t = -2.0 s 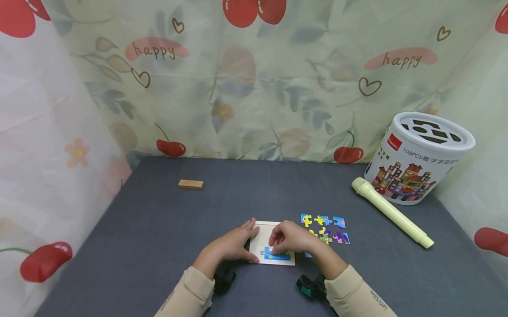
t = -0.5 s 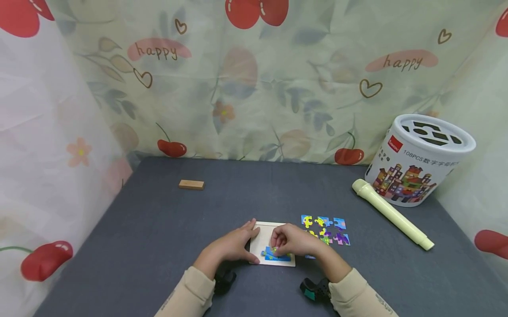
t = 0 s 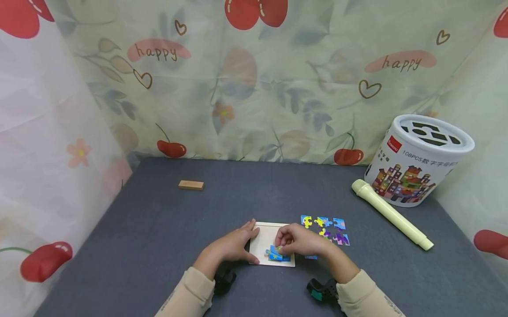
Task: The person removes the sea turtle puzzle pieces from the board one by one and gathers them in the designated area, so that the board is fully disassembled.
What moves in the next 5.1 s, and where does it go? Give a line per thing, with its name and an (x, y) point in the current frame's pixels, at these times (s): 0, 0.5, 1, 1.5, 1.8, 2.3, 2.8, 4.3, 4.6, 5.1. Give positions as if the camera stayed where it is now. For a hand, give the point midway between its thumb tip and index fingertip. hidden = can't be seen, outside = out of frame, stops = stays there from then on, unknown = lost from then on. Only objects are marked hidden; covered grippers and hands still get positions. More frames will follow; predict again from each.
blue and green puzzle piece: (275, 253) (293, 252) (310, 251) (320, 251) (324, 252) (327, 254) stops
right hand: (277, 247) (293, 245) (309, 242) (319, 241) (324, 243) (327, 245) (327, 245) (324, 241) (314, 237) (296, 234)

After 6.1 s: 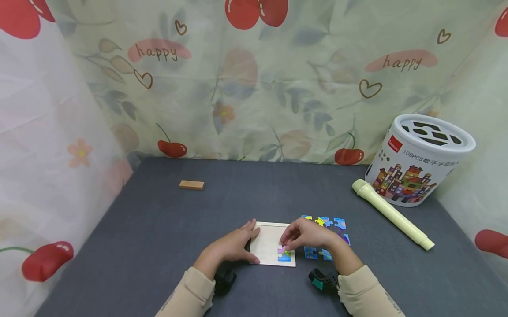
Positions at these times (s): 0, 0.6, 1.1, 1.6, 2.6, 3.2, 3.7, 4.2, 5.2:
pink and blue corner puzzle piece: (284, 254) (285, 253) (286, 252) (285, 253) (309, 249) (332, 250) (345, 250) (349, 253) (348, 255)
right hand: (282, 243) (283, 244) (284, 245) (284, 247) (305, 239) (329, 239) (343, 239) (346, 242) (344, 246)

